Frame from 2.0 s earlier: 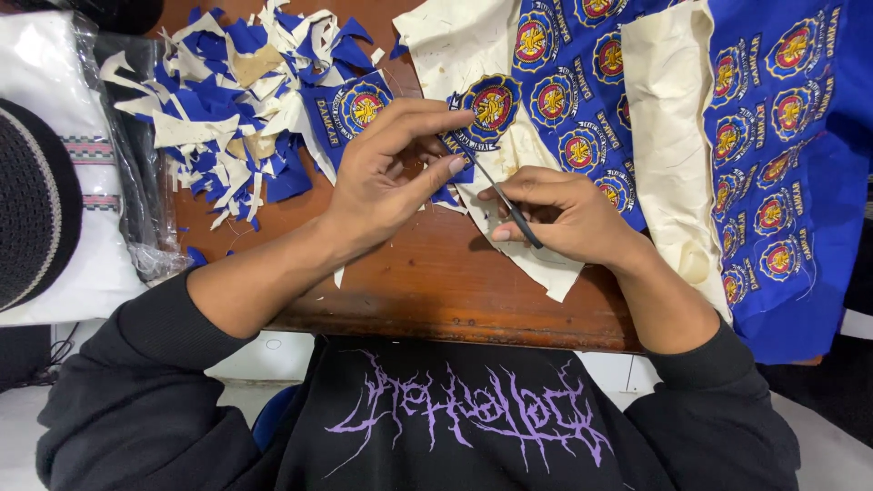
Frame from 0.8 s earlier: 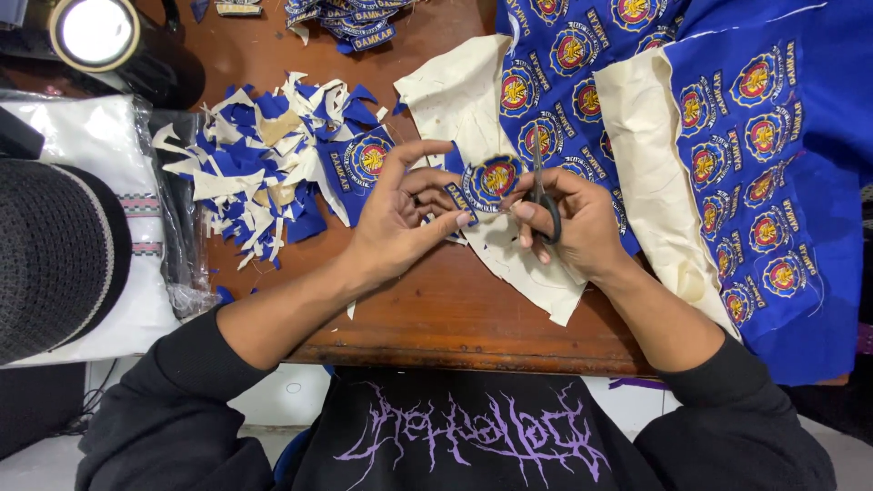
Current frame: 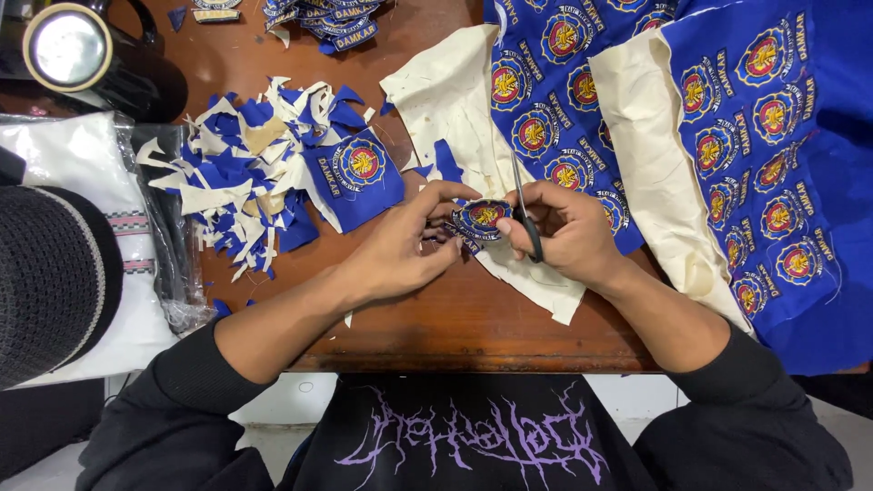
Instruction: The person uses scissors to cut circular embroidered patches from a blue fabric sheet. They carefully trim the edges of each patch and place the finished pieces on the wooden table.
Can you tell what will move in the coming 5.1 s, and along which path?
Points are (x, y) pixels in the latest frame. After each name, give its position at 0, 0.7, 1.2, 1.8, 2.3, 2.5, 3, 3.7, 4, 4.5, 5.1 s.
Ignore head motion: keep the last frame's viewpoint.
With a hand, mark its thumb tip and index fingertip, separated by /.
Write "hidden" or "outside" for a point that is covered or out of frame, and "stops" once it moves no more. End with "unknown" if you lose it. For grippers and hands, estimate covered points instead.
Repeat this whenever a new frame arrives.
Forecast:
black-handled scissors: (524, 211) (517, 217) (530, 202) (503, 244) (501, 244) (501, 243) (502, 242) (519, 212) (512, 224) (519, 214) (511, 222)
round embroidered DAMKAR patch: (482, 220) (482, 231) (409, 148) (419, 174) (422, 171) (400, 149) (387, 129) (436, 171) (426, 154) (431, 169) (427, 195)
left hand: (462, 246)/(479, 196) (470, 235)/(478, 216) (413, 166)/(415, 154) (439, 185)/(430, 198) (444, 194)/(442, 206) (442, 193)/(449, 179) (392, 137)/(362, 94) (416, 189)/(435, 166) (424, 185)/(415, 170) (427, 193)/(445, 160) (442, 198)/(446, 163)
right hand: (502, 230)/(507, 210) (503, 236)/(503, 218) (504, 226)/(504, 199) (487, 280)/(482, 248) (486, 277)/(485, 251) (488, 276)/(489, 250) (489, 273)/(494, 252) (508, 239)/(496, 225) (502, 256)/(488, 235) (513, 249)/(494, 217) (500, 256)/(488, 227)

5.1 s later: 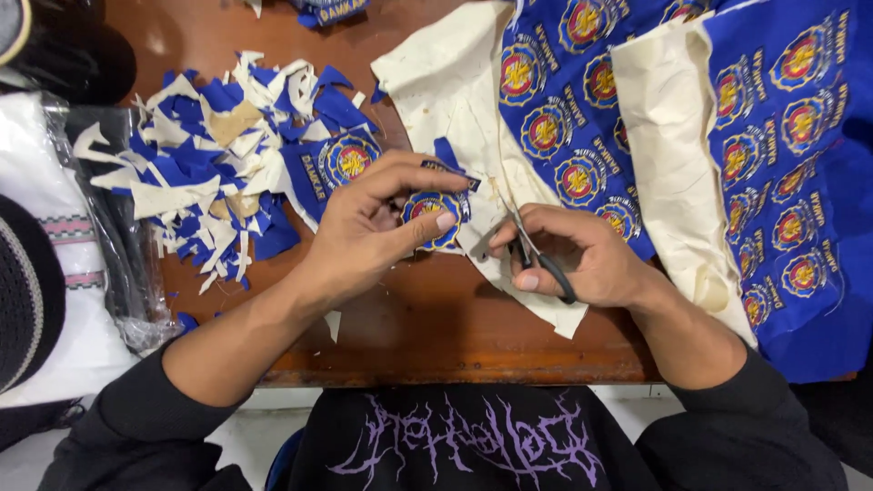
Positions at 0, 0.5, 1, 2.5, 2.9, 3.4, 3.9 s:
black-handled scissors: (525, 241) (522, 257) (514, 263) (521, 263) stops
round embroidered DAMKAR patch: (434, 214) (428, 215) (442, 226) (448, 249) stops
left hand: (451, 217)/(457, 177) (434, 204)/(451, 188) (448, 220)/(464, 197) (457, 252)/(472, 203) (457, 253)/(472, 198) (455, 252)/(473, 199) (460, 262)/(477, 202)
right hand: (512, 280)/(498, 245) (508, 294)/(492, 256) (504, 304)/(492, 263) (512, 297)/(491, 262) (511, 290)/(494, 257) (513, 291)/(495, 259) (512, 280)/(494, 256)

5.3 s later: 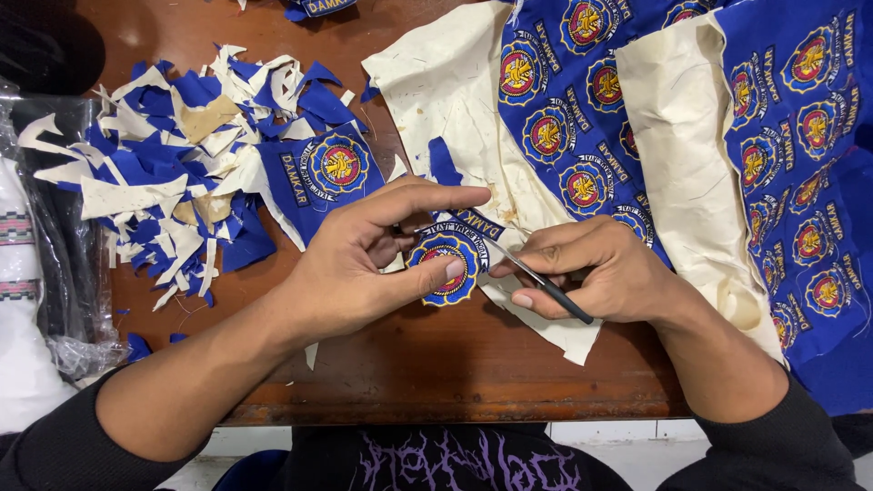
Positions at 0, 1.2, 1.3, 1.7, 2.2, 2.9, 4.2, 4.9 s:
left hand: (462, 265)/(482, 199) (458, 258)/(474, 191) (458, 258)/(474, 191) (460, 258)/(477, 193) (456, 252)/(469, 185) (456, 256)/(474, 189) stops
right hand: (516, 299)/(497, 266) (516, 311)/(494, 258) (516, 311)/(494, 258) (514, 310)/(494, 260) (523, 329)/(497, 258) (520, 321)/(496, 258) (527, 332)/(497, 262) (533, 340)/(504, 261)

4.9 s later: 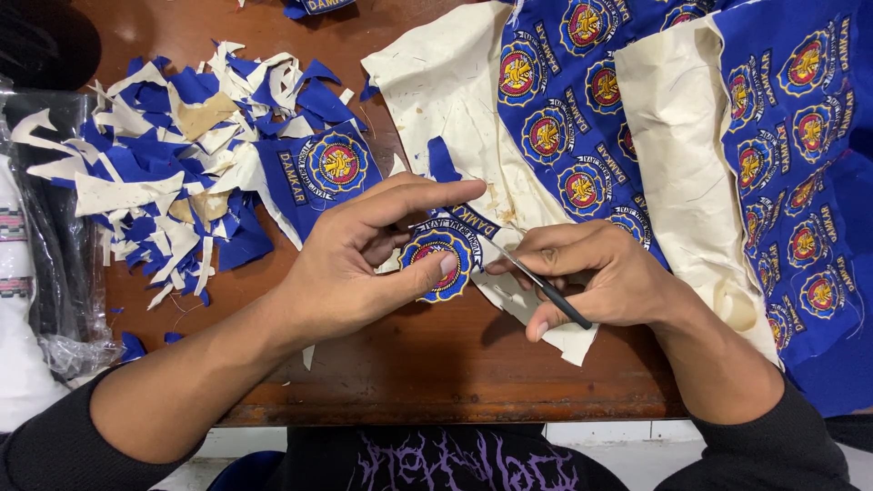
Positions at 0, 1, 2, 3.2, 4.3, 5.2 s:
right hand: (532, 341)/(503, 262) (529, 339)/(497, 264) (529, 342)/(501, 264) (522, 334)/(499, 263) (527, 340)/(501, 263) (518, 326)/(496, 263)

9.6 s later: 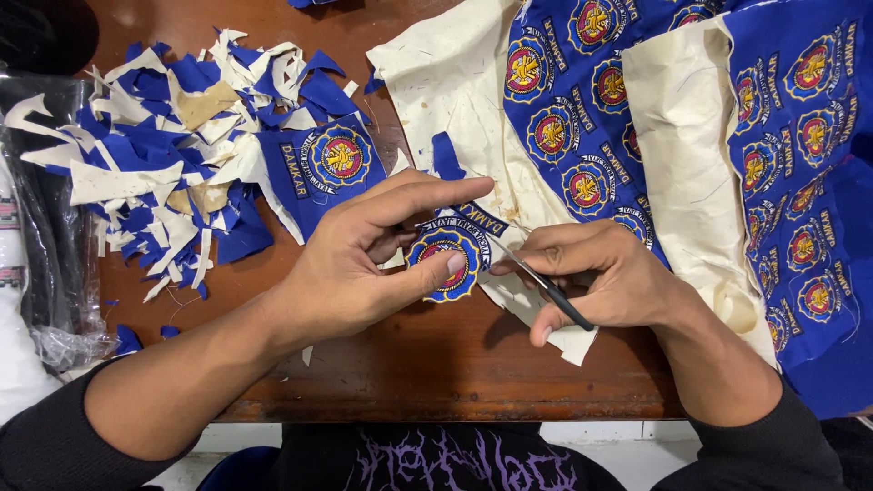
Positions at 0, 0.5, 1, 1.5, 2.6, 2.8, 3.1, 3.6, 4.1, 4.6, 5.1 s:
black-handled scissors: (535, 277) (533, 274) (532, 272) (530, 270) (532, 270) (532, 272) (535, 272) (525, 273) (538, 258) (536, 269) (511, 273)
round embroidered DAMKAR patch: (446, 255) (450, 257) (450, 258) (448, 253) (448, 254) (448, 253) (448, 254) (447, 256) (434, 259) (457, 258) (467, 269)
left hand: (462, 257)/(482, 188) (464, 260)/(485, 193) (465, 262)/(485, 194) (460, 256)/(480, 187) (460, 256)/(481, 187) (459, 255)/(480, 187) (462, 257)/(483, 189) (463, 259)/(483, 191) (456, 222)/(431, 205) (453, 229)/(445, 223) (460, 236)/(456, 236)
right hand: (530, 345)/(500, 266) (529, 342)/(501, 262) (528, 337)/(504, 261) (523, 332)/(501, 257) (519, 328)/(500, 256) (525, 338)/(501, 257) (525, 333)/(501, 255) (521, 337)/(501, 268) (515, 308)/(499, 240) (502, 309)/(512, 239) (501, 290)/(509, 267)

